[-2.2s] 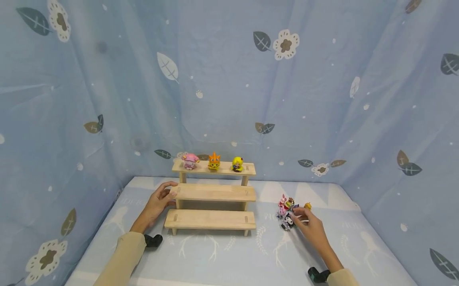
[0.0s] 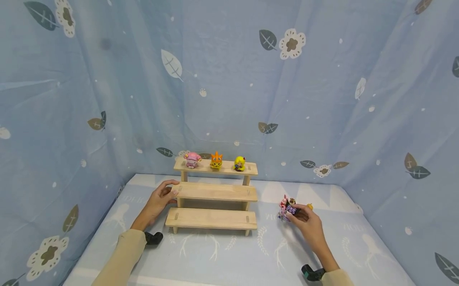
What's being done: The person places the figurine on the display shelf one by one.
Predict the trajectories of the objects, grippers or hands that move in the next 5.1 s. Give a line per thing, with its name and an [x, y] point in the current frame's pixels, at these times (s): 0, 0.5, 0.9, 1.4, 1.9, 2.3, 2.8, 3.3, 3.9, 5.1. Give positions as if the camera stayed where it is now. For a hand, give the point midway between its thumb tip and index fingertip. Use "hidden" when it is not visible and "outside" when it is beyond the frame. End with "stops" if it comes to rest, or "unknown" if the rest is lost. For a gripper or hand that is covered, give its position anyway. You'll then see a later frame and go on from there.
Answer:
purple figurine with black ears: [290, 210] [285, 204] [282, 199] [276, 197] [270, 193] [262, 190] [250, 189] [237, 188] [222, 189] [192, 188]
right hand: [287, 211] [283, 205] [280, 200] [275, 197] [267, 193] [259, 191] [248, 189] [236, 189] [219, 191] [188, 189]

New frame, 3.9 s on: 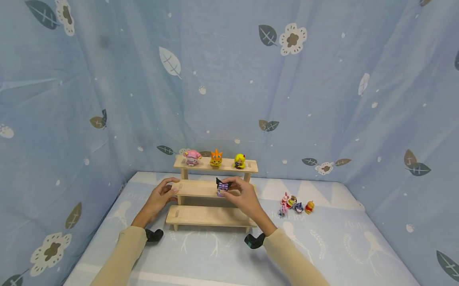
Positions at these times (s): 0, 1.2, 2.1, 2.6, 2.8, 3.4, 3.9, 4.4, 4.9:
purple figurine with black ears: [222, 187] [193, 186] [188, 183] stops
right hand: [219, 188] [189, 186] [183, 184] [183, 184] [183, 184] [207, 178] [246, 180] [277, 190] [307, 199]

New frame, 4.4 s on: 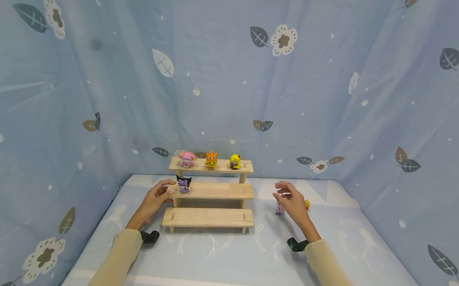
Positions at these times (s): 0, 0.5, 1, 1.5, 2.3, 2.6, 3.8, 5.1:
Winnie the Pooh figurine: [307, 205] [307, 205] [305, 206] [304, 206] [305, 201] [301, 196] [278, 192] [251, 189]
right hand: [272, 189] [302, 198] [305, 202] [303, 204] [304, 198] [299, 194] [276, 191] [247, 188]

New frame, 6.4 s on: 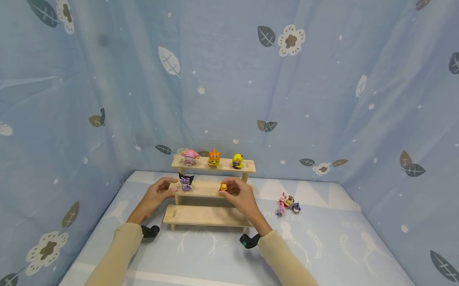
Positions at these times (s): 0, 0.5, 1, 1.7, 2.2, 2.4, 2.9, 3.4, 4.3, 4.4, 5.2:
Winnie the Pooh figurine: [223, 188] [215, 187] [212, 185] stops
right hand: [219, 188] [210, 187] [207, 185] [217, 185] [252, 187] [265, 191] [289, 197] [289, 199] [286, 201] [285, 201] [293, 193]

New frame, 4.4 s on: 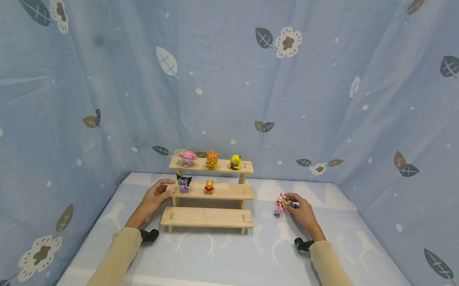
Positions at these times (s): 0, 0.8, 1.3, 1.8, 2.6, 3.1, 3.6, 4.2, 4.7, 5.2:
cream and yellow figurine with brown top: [287, 203] [293, 197] [289, 197] [283, 196] [272, 193] [263, 191] [252, 188] [240, 187] [234, 186] [233, 187]
right hand: [283, 201] [290, 193] [285, 195] [279, 194] [267, 191] [259, 189] [248, 187] [235, 186] [228, 186] [228, 186]

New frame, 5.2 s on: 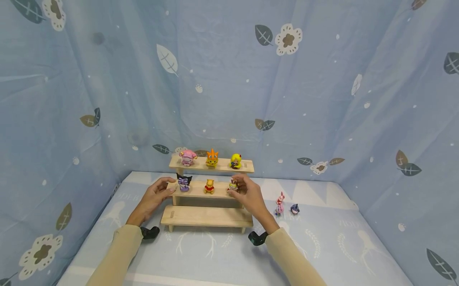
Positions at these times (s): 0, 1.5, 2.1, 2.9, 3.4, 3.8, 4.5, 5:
small pink and lilac figurine: [278, 211] [278, 211] [278, 211] [279, 208] [279, 205] [280, 202] [270, 203] [260, 205]
right hand: [228, 185] [273, 194] [278, 204] [277, 209] [277, 206] [277, 202] [267, 202] [258, 204]

